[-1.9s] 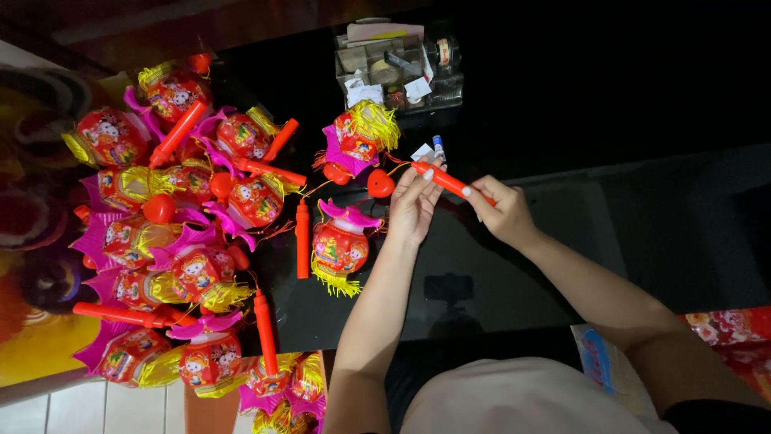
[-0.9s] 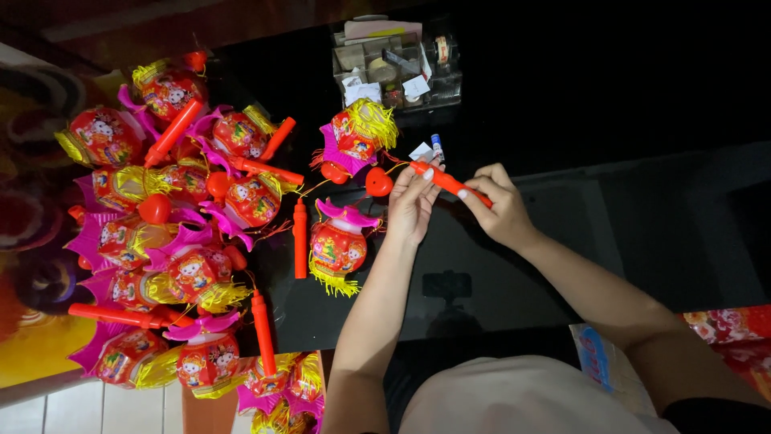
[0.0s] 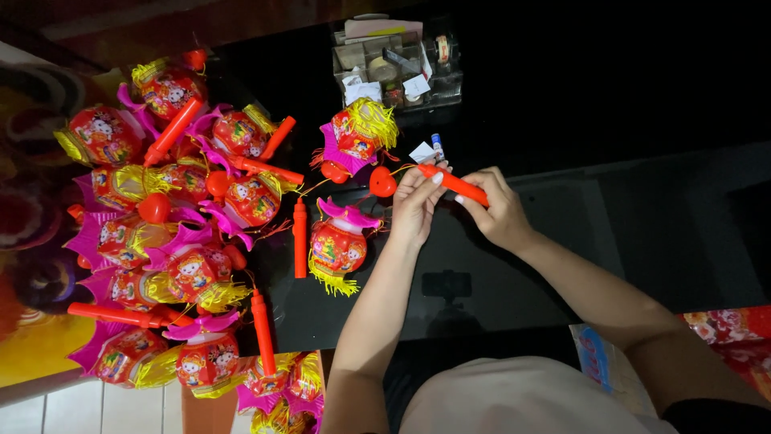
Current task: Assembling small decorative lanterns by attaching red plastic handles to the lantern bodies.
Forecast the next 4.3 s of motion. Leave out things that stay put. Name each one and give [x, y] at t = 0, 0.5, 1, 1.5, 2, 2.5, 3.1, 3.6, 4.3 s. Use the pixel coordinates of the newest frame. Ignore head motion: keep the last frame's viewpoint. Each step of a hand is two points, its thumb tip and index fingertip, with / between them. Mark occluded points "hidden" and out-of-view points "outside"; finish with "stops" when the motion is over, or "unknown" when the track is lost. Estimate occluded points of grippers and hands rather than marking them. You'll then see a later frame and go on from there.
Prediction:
red lantern with pink top: [339, 245] [339, 245] [408, 198] [439, 307] [407, 214] [428, 228] [453, 243] [432, 233] [435, 236]
red plastic handle: [455, 184] [462, 188] [502, 229] [534, 190] [497, 210] [484, 222] [505, 223] [491, 232] [491, 236]
left hand: [440, 177]/[434, 163] [448, 187]/[440, 163] [446, 184]/[474, 174] [412, 240]/[460, 230] [390, 224]/[389, 200] [423, 248]/[410, 201] [465, 287]/[435, 206] [442, 266]/[423, 226] [442, 265]/[424, 226]
right hand: [460, 196]/[464, 182] [460, 202]/[462, 180] [492, 241]/[496, 216] [541, 205]/[525, 201] [496, 212]/[484, 207] [479, 230]/[475, 219] [488, 239]/[495, 229] [482, 241]/[493, 235] [482, 246]/[480, 226]

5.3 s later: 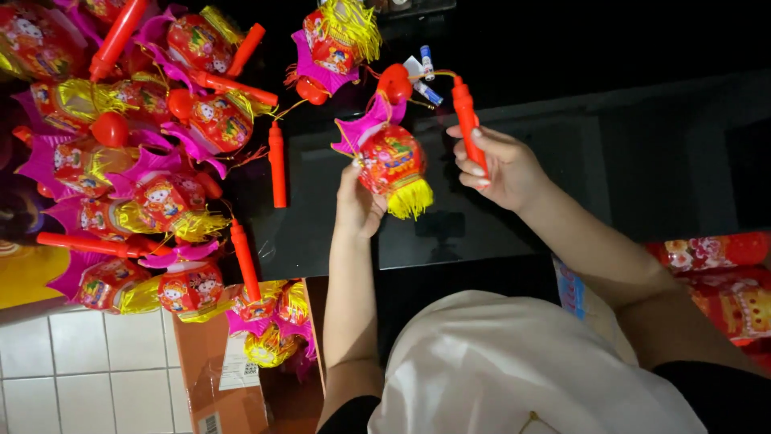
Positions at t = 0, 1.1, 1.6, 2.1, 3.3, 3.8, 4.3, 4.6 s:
red lantern with pink top: [388, 157] [348, 173] [348, 173] [344, 174] [284, 346] [306, 377] stops
red plastic handle: [470, 130] [451, 138] [454, 140] [434, 166] [266, 324] [282, 335] hidden hidden
red lantern with pink top: [333, 46] [333, 46] [333, 46] [333, 46] [333, 46] [333, 46] [333, 46] [291, 105]
red plastic handle: [278, 165] [278, 165] [278, 165] [278, 165] [278, 165] [278, 165] [268, 127] [260, 98]
left hand: [358, 160]/[382, 154] [444, 116]/[450, 100] [451, 153]/[434, 131] [364, 181]/[296, 156] [258, 343]/[212, 393] [307, 182]/[269, 173] [284, 146]/[264, 139] [297, 137]/[262, 107]
right hand: [472, 131]/[453, 133] [456, 133]/[442, 134] [458, 136]/[449, 140] [430, 163]/[430, 163] [296, 338]/[277, 331] [401, 187]/[393, 181] [432, 162]/[427, 148] [431, 175]/[440, 135]

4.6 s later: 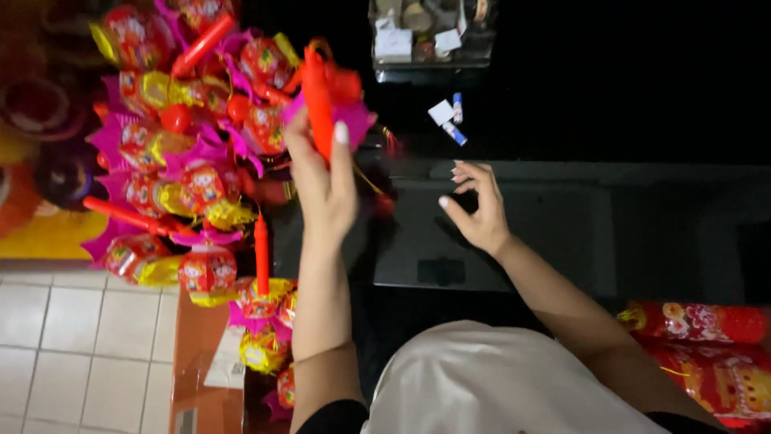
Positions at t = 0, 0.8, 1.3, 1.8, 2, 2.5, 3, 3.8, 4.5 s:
red lantern with pink top: [335, 118] [382, 216] [448, 237] [400, 167] [396, 172] [407, 192] [404, 189] [407, 190] [415, 169]
red plastic handle: [318, 102] [453, 211] [480, 142] [485, 133] [476, 154] [475, 171] [470, 177] [468, 177] [480, 165]
left hand: [340, 138]/[318, 109] [370, 312]/[396, 247] [388, 219]/[442, 191] [374, 161]/[393, 147] [375, 179]/[396, 147] [391, 209]/[418, 165] [388, 196]/[413, 160] [389, 200]/[416, 161] [416, 208]/[403, 152]
right hand: [444, 200]/[457, 165] [472, 216]/[464, 192] [485, 169]/[478, 159] [487, 158]/[474, 148] [477, 184]/[465, 159] [473, 197]/[465, 160] [470, 175]/[458, 171] [468, 179]/[459, 174] [470, 173]/[473, 156]

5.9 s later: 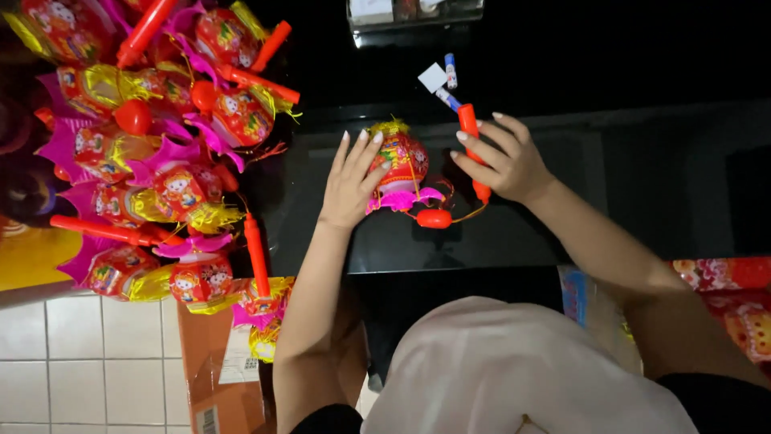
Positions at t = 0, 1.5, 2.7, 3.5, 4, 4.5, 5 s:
red lantern with pink top: [398, 165] [312, 150] stops
red plastic handle: [473, 151] [466, 132] [466, 128] [460, 121] stops
left hand: [392, 176]/[388, 160] [385, 198]/[357, 170] [440, 113]/[438, 107] [431, 108]/[429, 100] stops
right hand: [457, 155]/[453, 155] [481, 147]/[469, 130] [473, 137]/[472, 118] [486, 128]/[487, 140] [485, 125]/[486, 144] [482, 127]/[486, 145] [484, 130]/[483, 128]

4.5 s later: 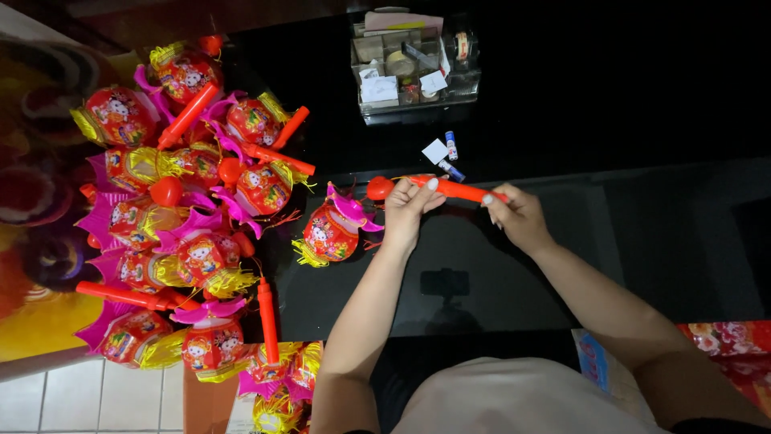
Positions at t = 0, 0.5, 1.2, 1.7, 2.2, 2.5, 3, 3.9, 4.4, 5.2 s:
red plastic handle: [464, 192] [465, 191] [468, 191] [468, 192] [468, 198] [466, 195] [419, 199] [434, 209] stops
blue and white battery: [452, 170] [452, 170] [452, 170] [452, 170] [452, 170] [452, 170] [457, 170] [467, 171] [458, 178] hidden
left hand: [436, 181]/[433, 176] [436, 180]/[433, 174] [437, 182]/[434, 174] [436, 181]/[433, 173] [424, 177]/[425, 172] [442, 188]/[427, 181] [421, 175]/[411, 176] [448, 195]/[430, 190] [455, 203]/[433, 194] [451, 197]/[429, 192]
right hand: [484, 196]/[489, 211] [486, 199]/[485, 196] [481, 200]/[486, 185] [480, 203]/[485, 186] [478, 206]/[474, 197] [474, 204]/[471, 195] [442, 184]/[443, 151] [475, 157]/[471, 148] [460, 173]/[460, 164] [458, 176]/[448, 163]

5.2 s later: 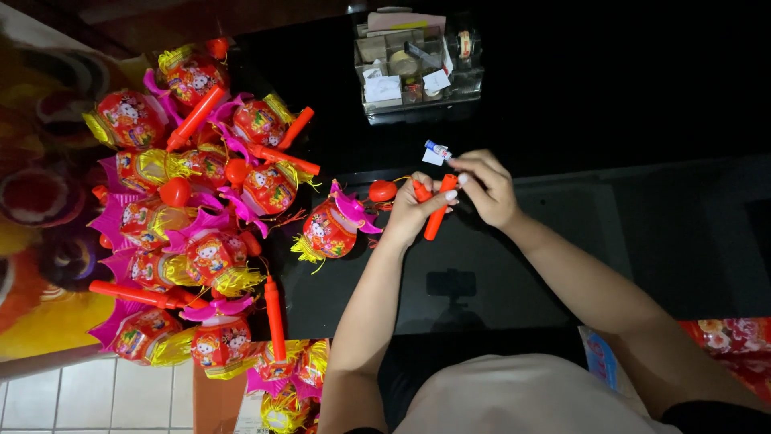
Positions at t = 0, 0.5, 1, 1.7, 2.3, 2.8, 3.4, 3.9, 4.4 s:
red plastic handle: [440, 207] [442, 206] [444, 207] [440, 205] [440, 206] [444, 211] [441, 206] [440, 194] [452, 192]
blue and white battery: [437, 148] [434, 145] [452, 172] [469, 166] [475, 172] [480, 174] [450, 170] hidden hidden
left hand: [454, 195]/[432, 189] [453, 204]/[427, 194] [458, 202]/[432, 193] [454, 194]/[430, 190] [457, 199]/[430, 193] [466, 207]/[436, 198] [452, 193]/[425, 190] [417, 176]/[407, 179] [415, 169]/[415, 169]
right hand: [460, 174]/[450, 161] [445, 186]/[440, 143] [454, 188]/[463, 179] [467, 162]/[463, 149] [465, 172]/[461, 169] [460, 179]/[459, 180] [452, 185]/[445, 164] [440, 207]/[434, 181] [449, 203]/[446, 182]

